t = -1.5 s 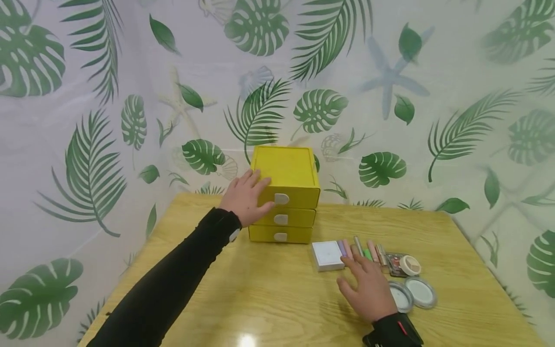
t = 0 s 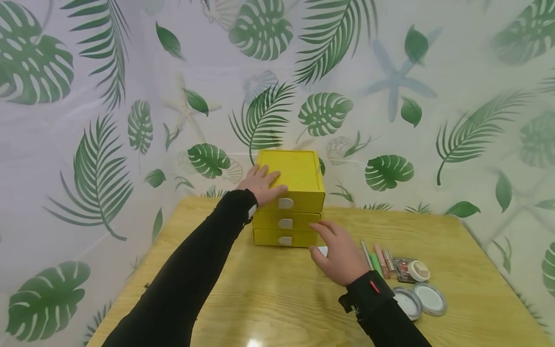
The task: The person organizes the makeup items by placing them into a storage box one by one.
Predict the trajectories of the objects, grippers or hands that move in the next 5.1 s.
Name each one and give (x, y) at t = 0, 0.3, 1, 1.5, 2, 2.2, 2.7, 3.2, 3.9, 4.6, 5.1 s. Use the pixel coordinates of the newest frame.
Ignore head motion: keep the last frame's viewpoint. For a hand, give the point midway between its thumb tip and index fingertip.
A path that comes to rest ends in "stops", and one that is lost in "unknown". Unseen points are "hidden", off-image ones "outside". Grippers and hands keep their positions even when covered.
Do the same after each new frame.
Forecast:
yellow top drawer with white handle: (289, 202) (289, 202) (288, 201) (289, 202) (287, 202) (286, 202) (286, 210) (286, 220) (288, 231) (290, 238) (290, 238)
right hand: (315, 229) (296, 214) (291, 204) (294, 204) (293, 206) (291, 206) (293, 212) (290, 224) (291, 238) (292, 248) (312, 248)

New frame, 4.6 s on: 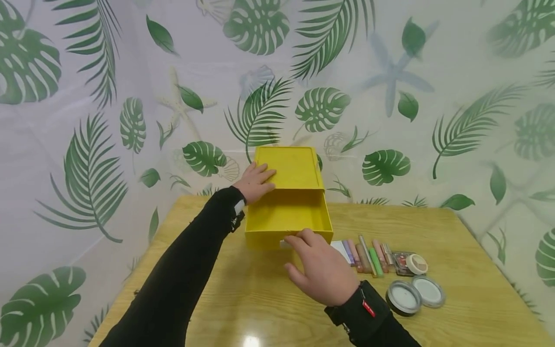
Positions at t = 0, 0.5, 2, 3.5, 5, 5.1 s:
white square box: (339, 250) (339, 250) (323, 257) (341, 242) (265, 222) (262, 223)
right hand: (292, 245) (313, 246) (326, 246) (343, 234) (276, 216) (273, 217)

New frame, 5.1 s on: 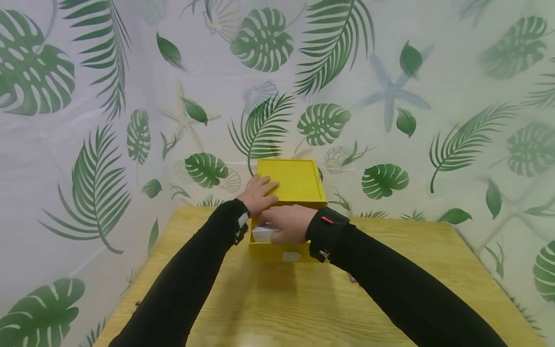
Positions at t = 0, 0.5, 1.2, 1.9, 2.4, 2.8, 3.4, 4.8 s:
round black compact with clear lid: (403, 312) (403, 312) (403, 312) (403, 312) (403, 312) (403, 312) (398, 312) (387, 289)
right hand: (275, 227) (274, 225) (268, 230) (283, 225) (323, 220) (354, 238) (380, 283) (378, 275)

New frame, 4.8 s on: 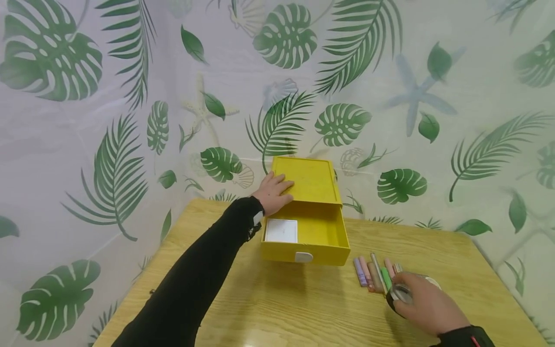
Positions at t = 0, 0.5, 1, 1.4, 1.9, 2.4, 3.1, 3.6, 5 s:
round black compact with clear lid: (401, 298) (392, 263) (364, 230) (343, 221) (322, 227) (311, 228) (310, 224) (316, 220) (320, 216)
right hand: (390, 282) (383, 248) (359, 219) (339, 212) (319, 218) (308, 221) (308, 217) (319, 217) (397, 248)

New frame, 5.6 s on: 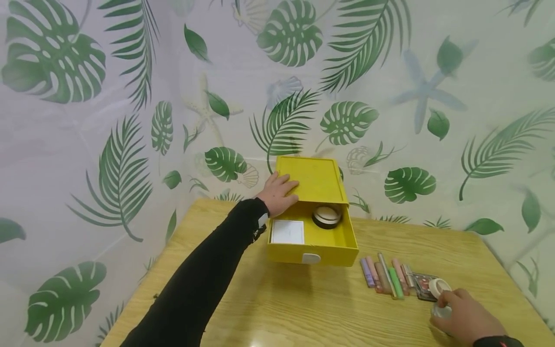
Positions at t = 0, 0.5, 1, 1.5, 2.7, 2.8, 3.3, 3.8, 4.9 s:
round clear and white compact: (443, 313) (444, 315) (443, 315) (428, 292) (344, 230) (340, 231) (329, 235) (324, 238) (328, 231)
right hand: (427, 303) (431, 312) (433, 309) (416, 286) (341, 230) (338, 230) (329, 230) (328, 231) (313, 265)

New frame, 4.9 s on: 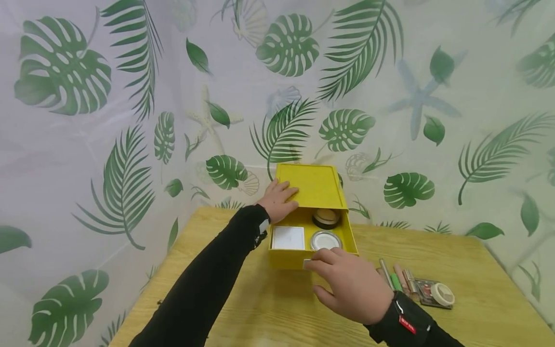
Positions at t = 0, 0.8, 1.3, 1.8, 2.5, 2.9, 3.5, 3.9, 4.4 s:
yellow top drawer with white handle: (310, 255) (311, 253) (310, 236) (310, 217) stops
yellow middle drawer with white handle: hidden hidden hidden (303, 237) (303, 237) (303, 237) (306, 238) (306, 241) (308, 258)
right hand: (313, 269) (309, 260) (309, 239) (309, 223) (312, 223) (314, 238) (309, 239) (309, 242) (308, 262)

